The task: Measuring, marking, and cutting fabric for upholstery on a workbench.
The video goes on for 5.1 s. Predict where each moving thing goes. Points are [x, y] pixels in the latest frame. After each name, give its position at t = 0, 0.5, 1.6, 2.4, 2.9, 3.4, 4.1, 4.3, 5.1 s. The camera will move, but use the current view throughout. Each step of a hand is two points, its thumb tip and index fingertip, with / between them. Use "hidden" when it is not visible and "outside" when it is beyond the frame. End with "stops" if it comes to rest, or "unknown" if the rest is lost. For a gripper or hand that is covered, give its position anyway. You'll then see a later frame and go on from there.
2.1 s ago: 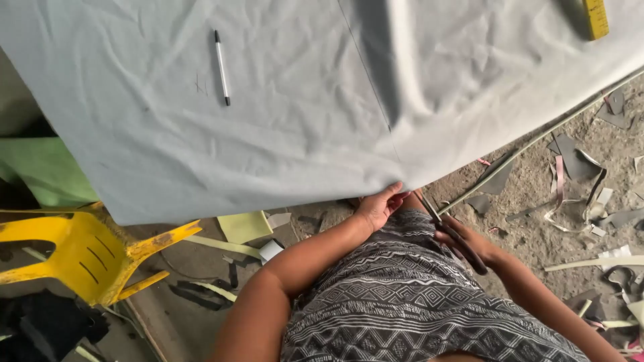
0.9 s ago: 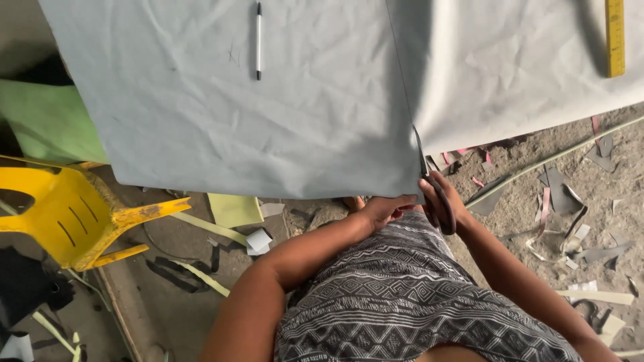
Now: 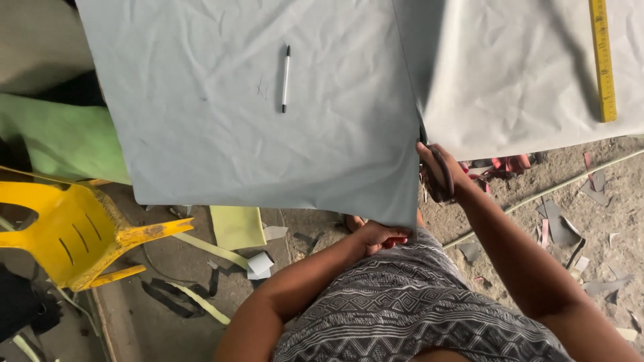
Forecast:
scissors with maroon handles: [430, 156] [422, 132] [420, 113] [409, 46] [399, 8] outside outside outside outside
rectangular grey and black fabric piece: [262, 96] [255, 78] [252, 58] [246, 63] [250, 62] [252, 66] [257, 67] [258, 73] [258, 66]
left hand: [411, 235]/[407, 229] [388, 236]/[384, 228] [408, 104]/[406, 100] [406, 96]/[404, 97] [406, 104]/[402, 107] [402, 107]/[396, 113] [398, 101]/[391, 112] [395, 114]/[389, 121] outside
right hand: [417, 143]/[416, 159] [414, 115]/[414, 134] [413, 87]/[410, 114] [393, 33]/[402, 69] outside/[396, 33] outside/[378, 2] outside outside outside

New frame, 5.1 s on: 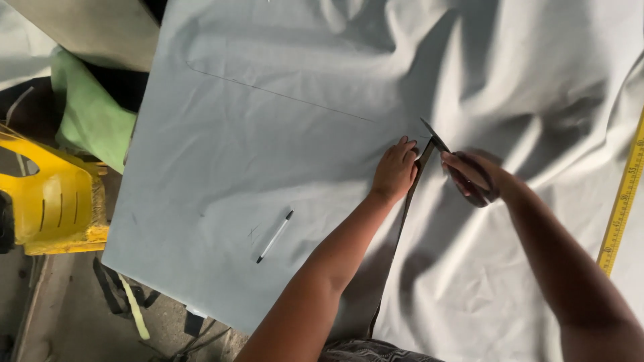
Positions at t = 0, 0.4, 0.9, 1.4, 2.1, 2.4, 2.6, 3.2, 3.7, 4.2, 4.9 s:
scissors with maroon handles: [455, 164] [463, 151] [431, 165] [461, 150] [443, 137] [424, 130] [406, 124] [361, 113] [336, 109] [309, 101] [259, 81]
left hand: [415, 162]/[413, 157] [414, 165]/[416, 159] [414, 170]/[411, 171] [410, 166]/[409, 172] [416, 168]/[425, 150] [412, 161]/[425, 138] [416, 166]/[425, 145] [423, 165]/[432, 144] [395, 156]/[401, 141] [399, 166]/[395, 129] [400, 165]/[394, 126]
right hand: [440, 148]/[450, 177] [452, 157]/[474, 166] [432, 147]/[416, 180] [449, 158]/[460, 166] [433, 148]/[442, 152] [410, 139]/[428, 145] [395, 136]/[408, 139] [356, 112]/[368, 111] [325, 119]/[343, 117] [301, 111]/[312, 111] [254, 91]/[266, 89]

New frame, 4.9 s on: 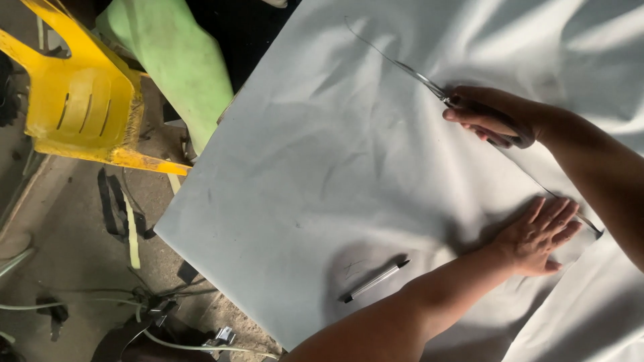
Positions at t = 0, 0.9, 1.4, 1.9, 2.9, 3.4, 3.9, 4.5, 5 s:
scissors with maroon handles: [463, 108] [350, 15] [459, 83] outside stops
rectangular grey and black fabric piece: [362, 206] [362, 206] [362, 206] [362, 206] [346, 274] [339, 323] [386, 231] [394, 236] [382, 227]
left hand: [563, 268]/[582, 222] [567, 274]/[585, 228] [562, 274]/[574, 252] [190, 281]/[181, 263] [155, 361]/[170, 331] [129, 300]/[149, 292] [228, 169]/[210, 149] [222, 147]/[218, 143] [207, 171]/[192, 159]
right hand: [447, 116]/[463, 119] [326, 15]/[370, 34] [439, 99]/[465, 75] [552, 337]/[550, 330] outside outside [506, 356]/[513, 358] [511, 350]/outside [499, 343]/[500, 348]

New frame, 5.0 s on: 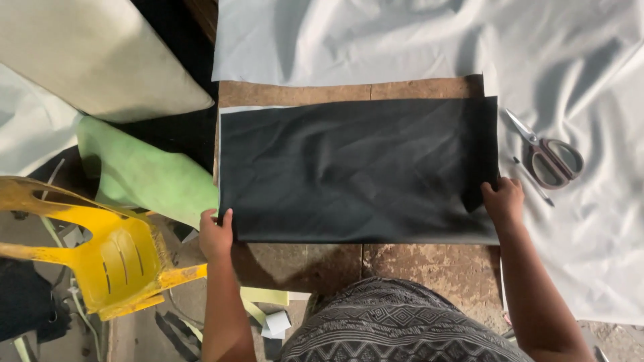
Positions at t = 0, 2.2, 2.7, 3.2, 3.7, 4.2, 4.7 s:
long yellow ruler: outside outside outside outside outside [559, 245] [641, 267]
large light grey fabric sheet: [533, 65] [533, 65] [561, 76] [567, 79] [498, 90] [524, 100] [547, 149]
rectangular grey and black fabric piece: [360, 171] outside hidden hidden hidden hidden hidden
left hand: [228, 209]/[215, 211] [516, 190]/[508, 191] [499, 163]/[482, 147] [509, 129]/[502, 137] [432, 42]/[416, 37] [381, 207]/[378, 197] [399, 208]/[390, 197]
right hand: [488, 183]/[496, 187] outside outside outside [624, 191]/[636, 184] outside outside

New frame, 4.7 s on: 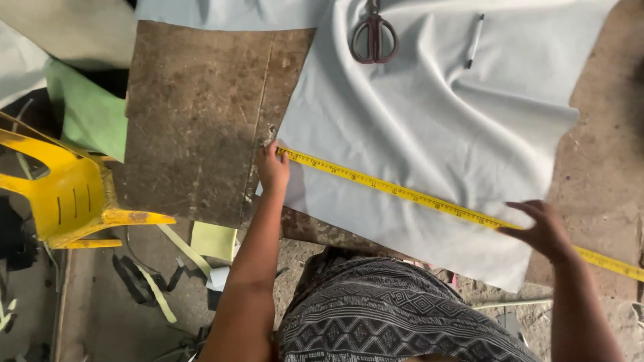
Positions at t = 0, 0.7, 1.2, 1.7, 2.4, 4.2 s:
white pen with black ends: [475, 41] [475, 41] [502, 26] [625, 49] [605, 47] [576, 273]
long yellow ruler: [473, 216] [469, 208] [469, 208] [469, 208] [469, 208] [487, 237]
large light grey fabric sheet: [433, 111] [452, 96] [436, 30] [445, 14] [448, 142] [448, 142]
left hand: [284, 152]/[278, 141] [304, 181]/[294, 168] [333, 55]/[328, 41] [404, 17]/outside [363, 8]/outside [310, 176]/[310, 168]
right hand: [502, 235]/[505, 206] [577, 153]/[614, 159] [491, 59]/[501, 56] [604, 78]/[629, 81] [578, 93]/[595, 83] [564, 264]/[579, 272]

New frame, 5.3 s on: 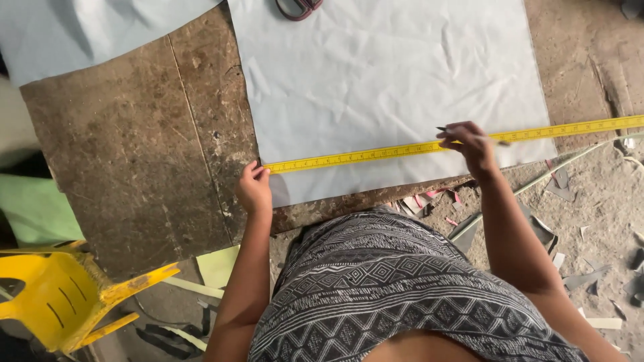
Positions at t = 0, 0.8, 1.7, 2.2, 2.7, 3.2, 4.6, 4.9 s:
white pen with black ends: [471, 136] [482, 138] [466, 62] [441, 53] [504, 91] [456, 288] [472, 240] [447, 106]
long yellow ruler: [473, 140] [440, 142] [439, 52] [442, 51] [454, 65] [406, 158] [407, 169] [404, 160]
left hand: [268, 172]/[256, 163] [263, 171]/[252, 162] [256, 109]/[243, 101] [255, 108]/[242, 100] [254, 97]/[247, 87] [402, 125]/[405, 101] [408, 140]/[401, 95] [404, 139]/[396, 94]
right hand: [453, 129]/[448, 126] [461, 149]/[464, 124] [440, 49]/[438, 50] [425, 59]/[422, 64] [493, 92]/[497, 74] [436, 257]/[442, 273] [464, 215]/[467, 215] [425, 98]/[423, 102]

